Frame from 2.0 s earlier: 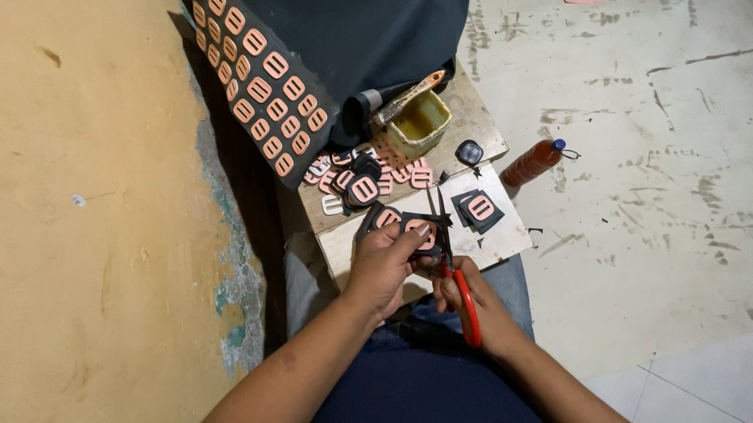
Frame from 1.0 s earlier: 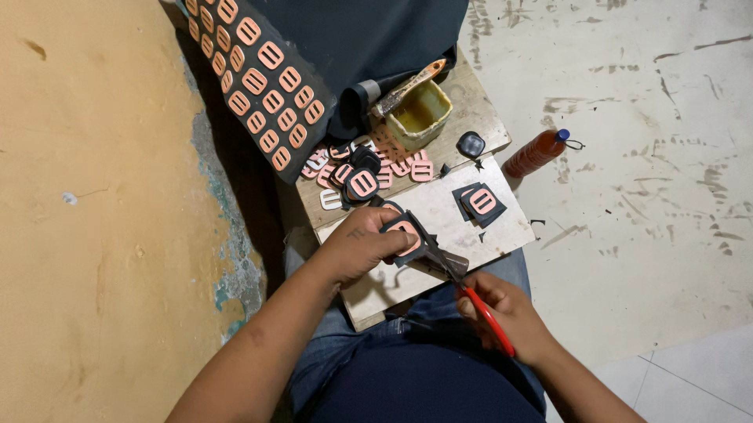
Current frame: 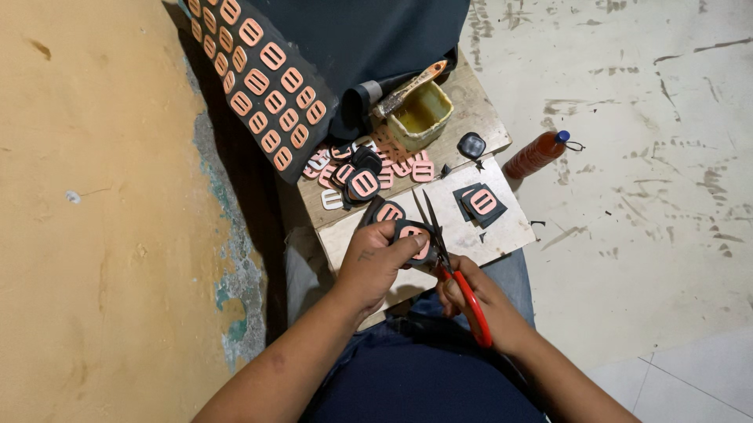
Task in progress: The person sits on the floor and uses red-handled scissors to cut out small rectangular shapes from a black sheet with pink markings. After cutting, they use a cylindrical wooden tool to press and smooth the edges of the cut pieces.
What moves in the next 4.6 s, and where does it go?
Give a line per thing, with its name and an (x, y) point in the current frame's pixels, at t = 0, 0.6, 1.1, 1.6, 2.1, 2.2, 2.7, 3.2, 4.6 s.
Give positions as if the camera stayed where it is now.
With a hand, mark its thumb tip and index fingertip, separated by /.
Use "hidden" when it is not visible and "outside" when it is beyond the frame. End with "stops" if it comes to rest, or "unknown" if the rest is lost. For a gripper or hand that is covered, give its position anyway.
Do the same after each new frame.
red-handled scissors: (451, 267) (464, 275) (451, 277) (455, 283) (460, 269) (452, 272) (447, 274) (451, 283) (484, 261)
pink buckle on black backing: (413, 242) (407, 242) (414, 250) (406, 252) (407, 244) (408, 243) (407, 249) (398, 257) (384, 191)
left hand: (423, 237)/(426, 243) (413, 243)/(407, 226) (423, 249)/(428, 241) (414, 253)/(419, 246) (419, 252)/(421, 241) (417, 244)/(424, 238) (415, 244)/(421, 242) (408, 255)/(414, 250) (405, 203)/(384, 152)
right hand: (445, 280)/(433, 271) (462, 291)/(459, 290) (448, 294)/(440, 283) (456, 301)/(450, 293) (457, 285)/(453, 283) (451, 288)/(444, 280) (442, 290)/(436, 280) (451, 303)/(452, 297) (478, 269)/(479, 281)

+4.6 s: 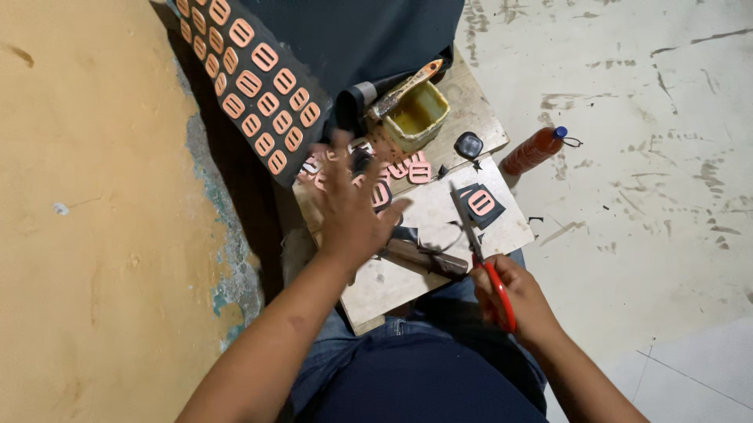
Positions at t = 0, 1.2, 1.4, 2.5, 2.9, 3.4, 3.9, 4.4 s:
red-handled scissors: (482, 261) (488, 267) (492, 272) (505, 238) (493, 231) (495, 209) (443, 256) (441, 256)
pink buckle on black backing: (481, 203) hidden hidden (439, 236) (431, 261) (409, 245) (400, 229) (402, 232)
left hand: (403, 204)/(380, 153) (485, 226)/(481, 216) (493, 181)/(485, 176) (453, 253)/(439, 219) (433, 265)/(425, 246) (405, 240)/(398, 227) (402, 224)/(411, 220) (406, 229)/(415, 228)
right hand: (476, 270)/(478, 282) (521, 266)/(464, 285) (527, 276)/(468, 290) (482, 259)/(479, 248) (460, 257)/(475, 241) (465, 221)/(485, 210) (440, 274)/(430, 264) (436, 275)/(430, 268)

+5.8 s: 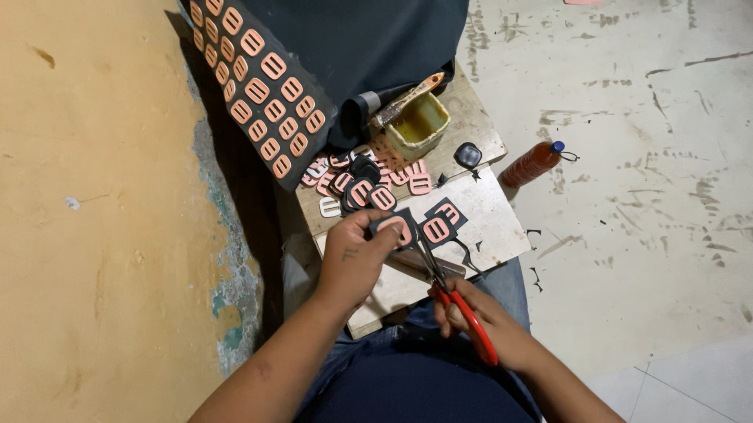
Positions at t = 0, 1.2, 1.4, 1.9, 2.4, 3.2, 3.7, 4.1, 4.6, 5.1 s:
red-handled scissors: (444, 289) (468, 271) (472, 252) (441, 276) (442, 279) (445, 283) (447, 290) (456, 293) (480, 266) (484, 259)
pink buckle on black backing: (395, 231) (414, 283) (435, 278) (405, 247) (403, 251) (408, 262) (406, 267) (399, 269) (379, 192) (378, 192)
left hand: (399, 227)/(401, 222) (415, 281)/(410, 263) (441, 286)/(435, 268) (405, 248)/(416, 248) (403, 251)/(415, 249) (411, 261)/(417, 249) (408, 264)/(418, 253) (399, 266)/(409, 263) (394, 207)/(380, 181) (435, 241)/(441, 204)
right hand: (449, 306)/(435, 295) (460, 296)/(455, 283) (445, 290)/(448, 265) (440, 296)/(430, 286) (445, 298)/(432, 293) (447, 305)/(434, 289) (449, 307)/(438, 300) (462, 316)/(459, 311) (479, 276)/(470, 284) (481, 272)/(471, 278)

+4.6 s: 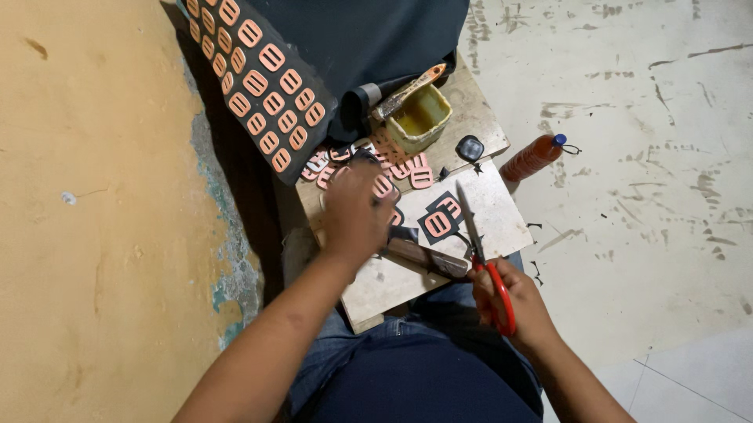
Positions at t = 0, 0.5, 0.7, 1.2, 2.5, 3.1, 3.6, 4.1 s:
red-handled scissors: (481, 260) (485, 253) (487, 254) (459, 256) (463, 283) (452, 278) (452, 267) (464, 277)
pink buckle on black backing: (437, 224) (438, 225) (439, 220) (423, 219) (414, 243) (404, 214) (421, 239) (411, 239)
left hand: (394, 201)/(381, 175) (436, 235)/(442, 198) (448, 227)/(444, 221) (424, 213)/(434, 218) (421, 242)/(427, 242) (405, 214)/(406, 206) (421, 242)/(430, 237) (414, 244)/(415, 232)
right hand: (480, 271)/(471, 278) (482, 266)/(473, 273) (483, 263)/(470, 268) (457, 272)/(442, 268) (467, 301)/(460, 297) (455, 295)/(441, 290) (452, 279)/(439, 281) (467, 293)/(461, 295)

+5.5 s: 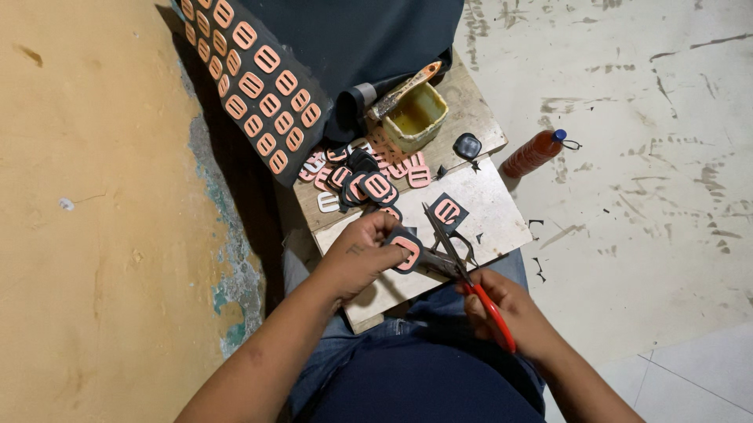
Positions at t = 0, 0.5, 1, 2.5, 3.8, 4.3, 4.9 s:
red-handled scissors: (467, 280) (449, 279) (448, 284) (468, 275) (502, 244) (486, 249) (460, 261)
pink buckle on black backing: (404, 251) (408, 256) (407, 264) (399, 237) (379, 185) stops
pink buckle on black backing: (447, 211) (447, 211) (447, 211) (447, 211) (448, 228) (436, 271) (427, 229)
left hand: (411, 249)/(409, 238) (415, 256)/(420, 248) (415, 262)/(420, 260) (406, 235)/(406, 221) (453, 240)/(447, 218) (445, 288)/(446, 282) (430, 228)/(439, 233)
right hand: (467, 297)/(459, 293) (449, 301)/(441, 288) (451, 306)/(444, 293) (466, 285)/(464, 291) (472, 268)/(485, 258) (456, 273)/(472, 253) (454, 283)/(443, 270)

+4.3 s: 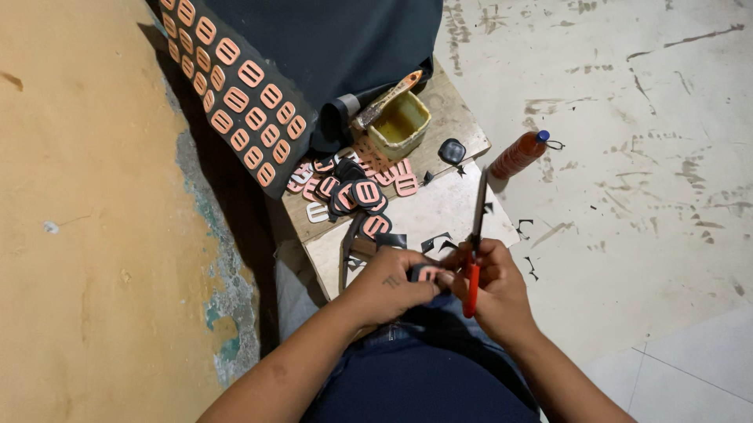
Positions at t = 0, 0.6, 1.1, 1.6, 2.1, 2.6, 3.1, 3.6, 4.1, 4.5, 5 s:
red-handled scissors: (475, 251) (451, 265) (449, 271) (454, 285) (457, 284) (446, 273) (448, 279) (465, 266) (448, 275) stops
pink buckle on black backing: (427, 276) (415, 234) (415, 237) (405, 240) (407, 233) (411, 244) (407, 248) (425, 286) (407, 248) stops
left hand: (437, 292)/(438, 286) (419, 233)/(428, 238) (418, 235)/(429, 238) (410, 240)/(419, 243) (406, 229)/(405, 226) (415, 239)/(425, 243) (413, 245)/(416, 247) (426, 284)/(422, 269) (409, 250)/(416, 252) (412, 251)/(423, 253) (413, 249)/(425, 251)
right hand: (447, 277)/(462, 256) (446, 287)/(435, 274) (450, 289)/(433, 281) (456, 302)/(447, 298) (458, 301)/(450, 299) (448, 288)/(432, 284) (451, 295)/(442, 296) (453, 297)/(455, 282) (445, 296)/(433, 276) (443, 296)/(427, 284) (447, 299)/(433, 284)

